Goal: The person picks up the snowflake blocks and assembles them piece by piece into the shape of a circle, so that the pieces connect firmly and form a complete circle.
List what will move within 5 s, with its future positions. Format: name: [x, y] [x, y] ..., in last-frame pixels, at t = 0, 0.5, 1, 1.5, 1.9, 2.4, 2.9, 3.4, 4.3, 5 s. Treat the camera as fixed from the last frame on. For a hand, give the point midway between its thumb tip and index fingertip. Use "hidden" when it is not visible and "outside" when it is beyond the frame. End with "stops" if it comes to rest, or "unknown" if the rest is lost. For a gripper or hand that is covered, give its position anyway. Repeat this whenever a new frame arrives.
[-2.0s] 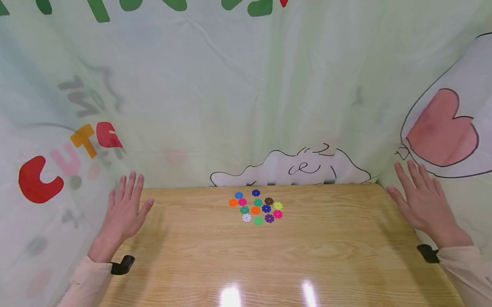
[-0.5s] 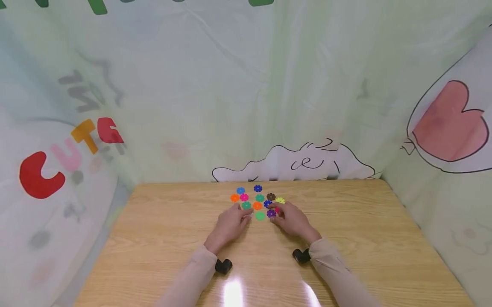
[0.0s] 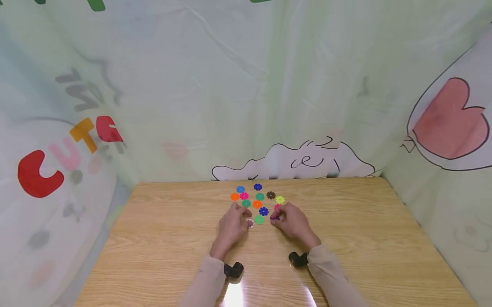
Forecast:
white snowflake block: [251, 223] [251, 225] [250, 225] [248, 214] [251, 200] [256, 197] [258, 205] [241, 194] [240, 195] [250, 205]
purple snowflake block: [274, 218] [274, 220] [276, 220] [271, 205] [262, 195] [267, 192] [262, 200] [247, 187] [246, 187] [257, 199]
dark blue snowflake block: [264, 211] [264, 211] [264, 211] [264, 211] [264, 211] [264, 211] [264, 211] [264, 211] [260, 203] [269, 179]
left hand: [264, 219] [264, 223] [264, 226] [260, 212] [261, 194] [266, 193] [269, 198] [252, 190] [252, 189] [261, 202]
right hand: [283, 220] [283, 220] [284, 220] [282, 206] [275, 194] [279, 193] [277, 199] [277, 189] [274, 204] [285, 192]

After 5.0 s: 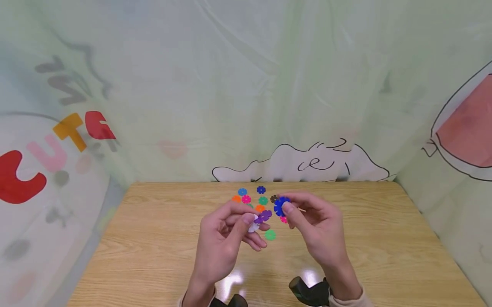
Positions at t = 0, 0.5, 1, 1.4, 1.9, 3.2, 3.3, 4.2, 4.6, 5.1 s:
white snowflake block: [254, 224] [255, 230] [257, 230] [257, 225] [264, 232] [250, 223] [252, 227] [257, 240] stops
purple snowflake block: [263, 217] [264, 222] [265, 225] [265, 219] [266, 221] [249, 211] [253, 215] [260, 228] stops
dark blue snowflake block: [282, 206] [281, 213] [279, 215] [275, 211] [269, 207] [250, 198] [255, 201] [267, 214] stops
light green snowflake block: [271, 235] [271, 235] [271, 235] [271, 235] [271, 235] [265, 201] [273, 195] [278, 206] [274, 207] [282, 205]
left hand: [267, 217] [268, 222] [270, 224] [274, 216] [283, 208] [263, 202] [268, 205] [278, 218] stops
right hand: [294, 204] [293, 207] [291, 211] [288, 208] [284, 200] [281, 201] [286, 195] [292, 204] stops

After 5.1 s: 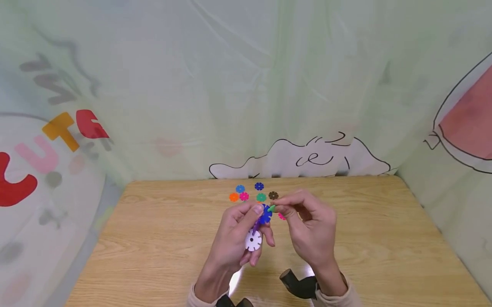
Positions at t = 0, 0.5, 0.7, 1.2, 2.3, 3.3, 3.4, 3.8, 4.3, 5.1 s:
purple snowflake block: [256, 227] [255, 223] [256, 224] [257, 224] [258, 225] [250, 218] [251, 221] [254, 230] stops
dark blue snowflake block: [264, 214] [263, 212] [264, 213] [265, 212] [265, 214] [251, 205] [252, 207] [258, 216] stops
light green snowflake block: [272, 208] [271, 206] [272, 206] [275, 204] [268, 206] [255, 195] [255, 197] [266, 208] [268, 212] [266, 208]
pink snowflake block: [282, 215] [282, 215] [282, 215] [282, 215] [282, 215] [280, 203] [276, 196] [283, 196] [286, 204] [277, 199]
left hand: [275, 217] [277, 214] [277, 214] [277, 214] [277, 214] [260, 204] [262, 206] [270, 213] [271, 220] [270, 213]
right hand: [286, 202] [286, 198] [287, 197] [289, 197] [285, 195] [291, 205] [288, 196] [295, 192] [298, 200] [289, 196]

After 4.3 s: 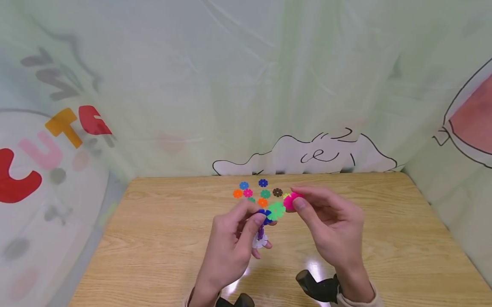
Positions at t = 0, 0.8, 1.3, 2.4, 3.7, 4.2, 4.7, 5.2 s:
white snowflake block: [260, 241] [262, 238] [243, 219] [252, 215] [253, 232] [257, 251] [249, 256] [252, 260]
purple snowflake block: [261, 231] [261, 228] [238, 208] [243, 206] [246, 223] [253, 239] [248, 243] hidden
dark blue snowflake block: [265, 217] [265, 214] [237, 197] [237, 199] [243, 213] [254, 226] [250, 228] [255, 235]
light green snowflake block: [275, 211] [273, 206] [239, 185] [235, 191] [243, 202] [255, 216] [251, 217] hidden
pink snowflake block: [292, 202] [283, 196] [244, 176] [233, 180] [246, 189] [264, 202] [259, 205] [265, 209]
orange snowflake block: [263, 203] [263, 203] [263, 203] [267, 214] [275, 192] [272, 196] [269, 200] [271, 206]
left hand: [278, 219] [276, 212] [247, 188] [251, 189] [260, 191] [275, 205] [272, 207] [274, 212]
right hand: [306, 198] [296, 194] [285, 187] [274, 213] [286, 194] [286, 197] [285, 201] [286, 204]

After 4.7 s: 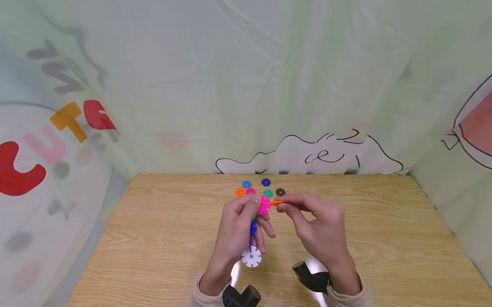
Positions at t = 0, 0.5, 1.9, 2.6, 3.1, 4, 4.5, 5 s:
white snowflake block: [251, 257] [255, 261] [248, 237] [251, 241] [249, 248] [253, 253] [251, 252] [248, 245]
purple snowflake block: [251, 243] hidden [244, 227] [247, 230] [247, 236] [250, 241] [247, 240] [242, 235]
dark blue snowflake block: [253, 229] [258, 235] [243, 217] [246, 219] [249, 223] [251, 227] [249, 226] [236, 225]
light green snowflake block: [254, 217] hidden [243, 206] [247, 208] [249, 211] hidden hidden [235, 214]
pink snowflake block: [263, 206] [268, 210] [250, 195] [254, 195] [257, 200] [258, 204] [256, 204] [240, 204]
orange snowflake block: [277, 203] [278, 209] [258, 193] [262, 193] [268, 198] [266, 201] [264, 201] [243, 196]
yellow snowflake block: [291, 198] [291, 198] [293, 203] [281, 188] [282, 193] [277, 198] [273, 198] [254, 189]
left hand: [276, 208] [278, 213] [262, 197] [267, 196] [270, 201] [270, 206] [269, 206] [258, 194]
right hand: [289, 202] [291, 205] [302, 203] [295, 183] [296, 188] [291, 193] [287, 194] [276, 186]

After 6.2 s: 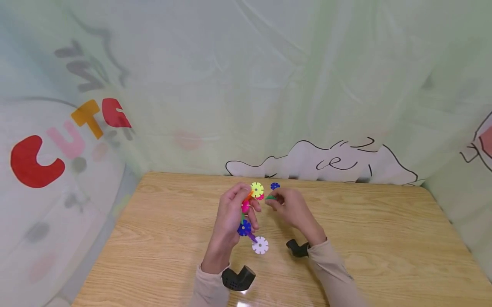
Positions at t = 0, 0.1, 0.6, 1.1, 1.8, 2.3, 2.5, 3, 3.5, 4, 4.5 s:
white snowflake block: [260, 246] [261, 246] [268, 249] [274, 253] [275, 251] [271, 241] [270, 241] [270, 242] [272, 244] [274, 247] [274, 239]
purple snowflake block: [252, 237] [252, 238] [260, 242] [266, 247] [267, 246] [261, 236] [259, 235] [259, 236] [261, 239] stops
dark blue snowflake block: [244, 228] [244, 229] [250, 233] [259, 239] [258, 239] [250, 230] [248, 229] [249, 230] [250, 233] [253, 236] [258, 237]
light green snowflake block: [243, 217] [243, 218] hidden hidden hidden [246, 221] [244, 220] [245, 221] [246, 224] [249, 227] hidden
pink snowflake block: [246, 206] [245, 207] [251, 209] [249, 208] [248, 208] [245, 209] [244, 208] [245, 209] [246, 211] [249, 215] [242, 218]
yellow snowflake block: [257, 189] [257, 189] [262, 191] [269, 197] [266, 197] [253, 190] [252, 190] [253, 191] [254, 192] [257, 194] [258, 199]
teal green snowflake block: [271, 198] [272, 188] [277, 191] [280, 198] [273, 198] [263, 190] [262, 189] [263, 189] [265, 191] [269, 194] [271, 199]
brown snowflake block: hidden hidden hidden hidden hidden hidden [290, 197] [293, 206] [288, 187] [281, 192] [284, 194]
left hand: [264, 192] [263, 192] [270, 194] [277, 199] [275, 198] [261, 191] [260, 191] [262, 191] [263, 193] [267, 195] [271, 203]
right hand: [280, 201] [283, 193] [290, 193] [293, 197] [289, 197] [299, 185] [297, 193] [301, 204] [300, 186] [293, 190] [296, 193]

